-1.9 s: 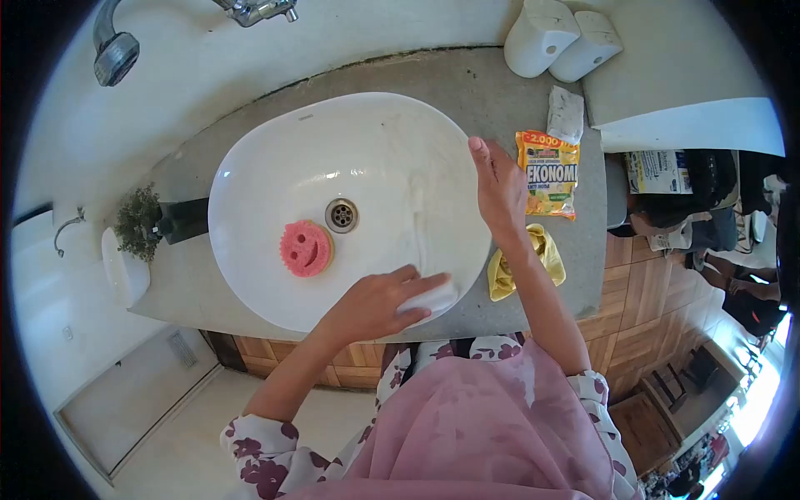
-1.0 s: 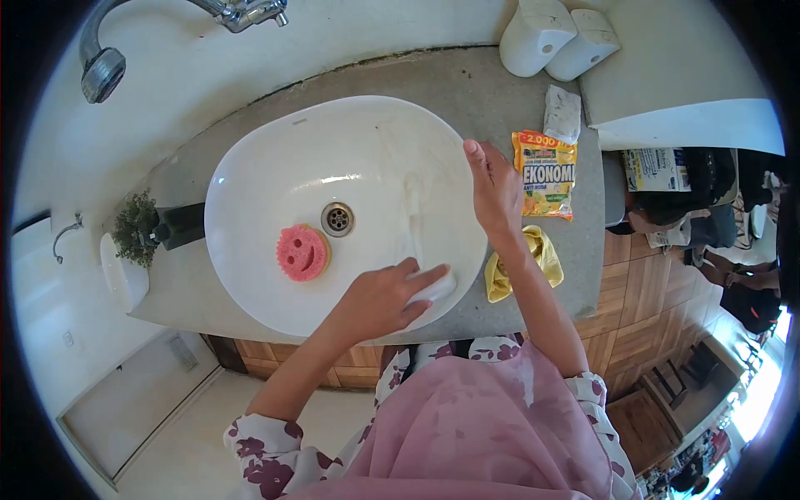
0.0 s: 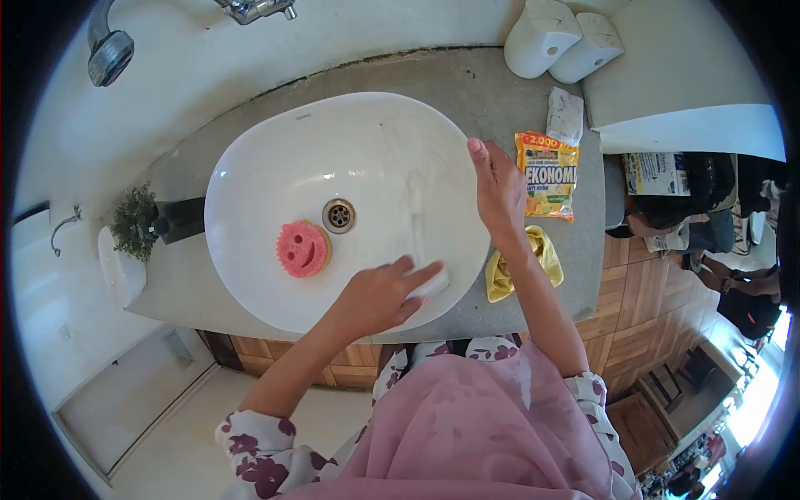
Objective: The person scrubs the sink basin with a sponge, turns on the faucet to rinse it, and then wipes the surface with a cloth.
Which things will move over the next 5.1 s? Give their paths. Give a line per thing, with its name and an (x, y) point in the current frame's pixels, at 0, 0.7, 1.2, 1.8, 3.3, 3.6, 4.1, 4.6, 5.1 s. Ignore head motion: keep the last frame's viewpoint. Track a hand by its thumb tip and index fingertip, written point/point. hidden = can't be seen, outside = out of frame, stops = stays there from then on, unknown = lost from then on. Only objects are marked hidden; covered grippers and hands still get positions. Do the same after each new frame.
white sponge: (429, 282) (403, 297) (421, 280) (426, 255) (405, 211) (386, 182) (391, 179) (410, 216) (413, 253)
left hand: (419, 301)/(439, 264) (397, 316)/(413, 281) (412, 299)/(426, 260) (421, 272)/(429, 233) (402, 231)/(401, 192) (387, 204)/(390, 165) (391, 205)/(388, 165) (416, 239)/(409, 199) (415, 262)/(408, 241)

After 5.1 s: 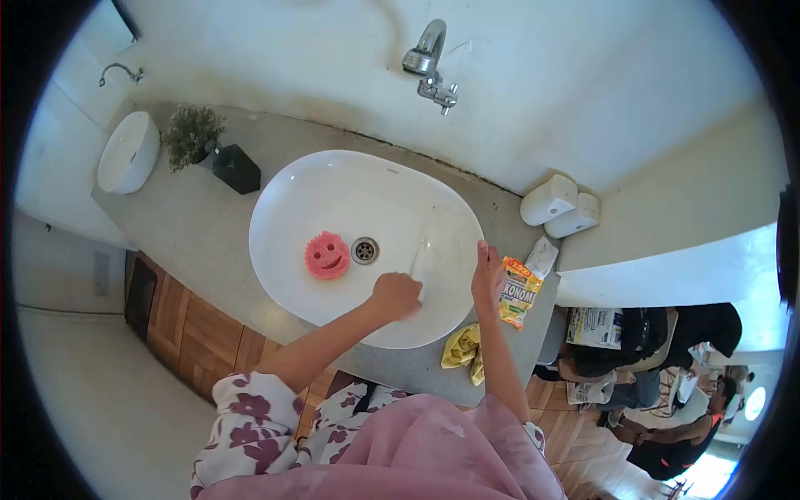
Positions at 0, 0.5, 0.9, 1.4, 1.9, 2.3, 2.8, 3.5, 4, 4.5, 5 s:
white sponge: (414, 297) (417, 295) (414, 301) (417, 308) (420, 309) (422, 306) (419, 306) (413, 330) stops
left hand: (414, 303)/(413, 289) (418, 302)/(414, 293) (414, 311)/(411, 301) (417, 313)/(414, 306) (420, 316)/(417, 306) (425, 311)/(421, 296) (424, 316)/(424, 296) (415, 342)/(419, 321) (416, 341)/(422, 319) stops

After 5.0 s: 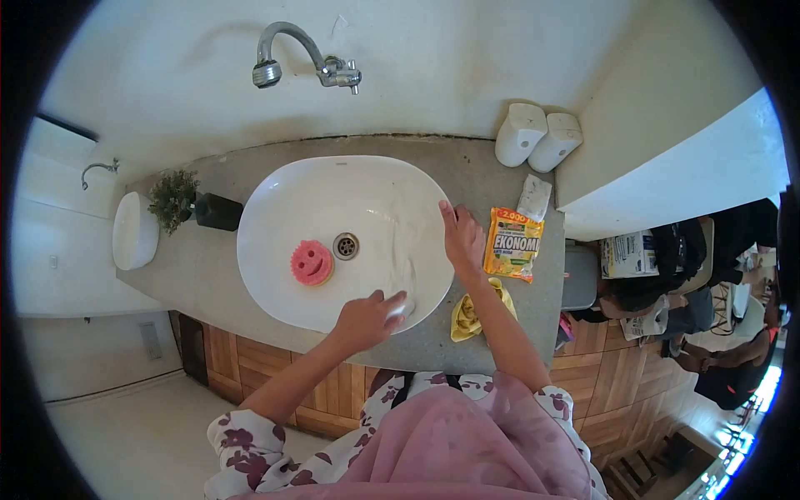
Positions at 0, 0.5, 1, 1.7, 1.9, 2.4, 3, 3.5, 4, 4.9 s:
white sponge: (400, 309) (398, 303) (387, 313) (401, 290) (388, 322) (384, 327) (391, 304) (374, 300) (366, 316) (383, 269)
left hand: (399, 320)/(402, 294) (396, 315)/(399, 291) (392, 322)/(396, 299) (404, 299)/(404, 280) (390, 331)/(392, 309) (384, 332)/(390, 309) (389, 315)/(397, 293) (371, 309)/(379, 288) (363, 322)/(374, 302) (381, 275)/(388, 252)

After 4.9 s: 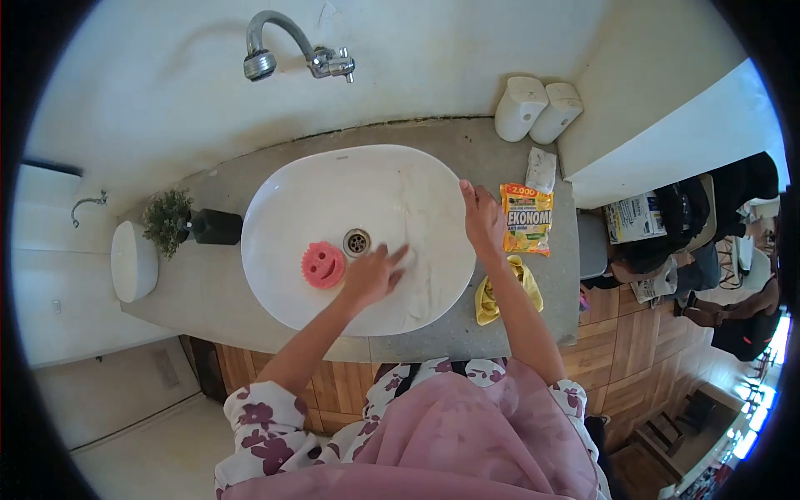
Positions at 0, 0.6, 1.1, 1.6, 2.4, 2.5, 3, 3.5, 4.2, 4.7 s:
white sponge: (401, 261) (414, 277) (417, 284) (419, 283) (421, 264) (416, 281) (424, 266) (420, 241) (432, 257) (430, 278)
left hand: (399, 268)/(403, 243) (413, 285)/(417, 256) (415, 297)/(421, 271) (416, 292)/(421, 264) (416, 274)/(422, 245) (412, 296)/(421, 268) (421, 280)/(429, 253) (416, 256)/(425, 230) (428, 271)/(437, 244) (422, 291)/(433, 264)

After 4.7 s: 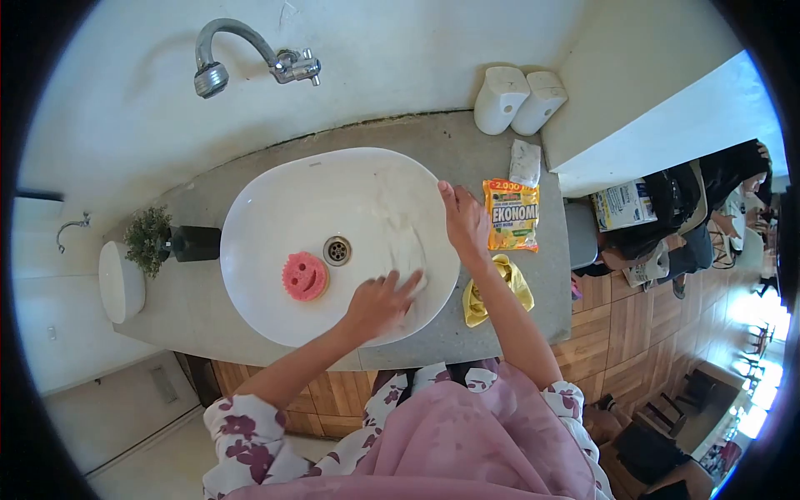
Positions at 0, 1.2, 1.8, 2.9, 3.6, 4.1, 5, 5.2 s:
white sponge: (414, 285) (416, 274) (418, 257) (419, 260) (407, 200) (407, 201) (400, 224) (411, 284)
left hand: (406, 299)/(416, 270) (413, 293)/(422, 262) (417, 272)/(420, 241) (420, 277)/(419, 245) (413, 212)/(399, 184) (412, 216)/(402, 189) (405, 236)/(396, 210) (410, 297)/(405, 268)

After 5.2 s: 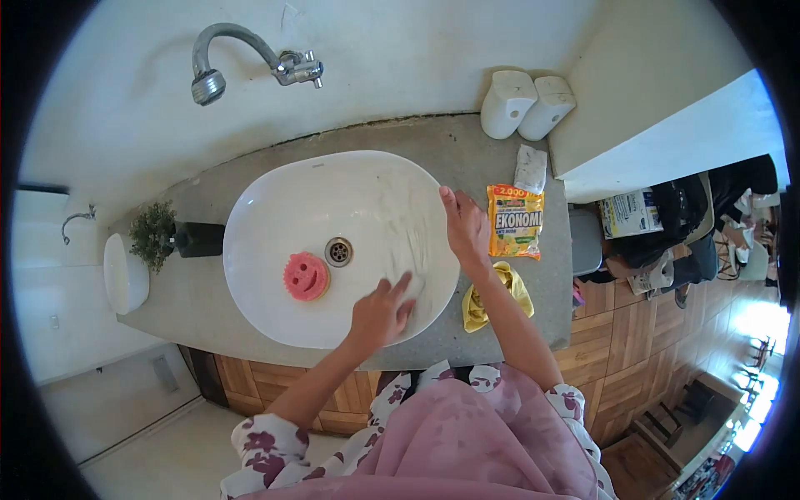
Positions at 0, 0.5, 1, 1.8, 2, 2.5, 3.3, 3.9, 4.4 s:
white sponge: (410, 289) (406, 291) (403, 295) (404, 241) (407, 297) (411, 293) (415, 251) (413, 314) (395, 327)
left hand: (408, 301)/(404, 272) (409, 301)/(406, 274) (408, 308)/(401, 281) (409, 250)/(398, 225) (412, 307)/(403, 280) (415, 309)/(407, 279) (418, 264)/(409, 236) (413, 322)/(416, 292) (394, 336)/(402, 310)

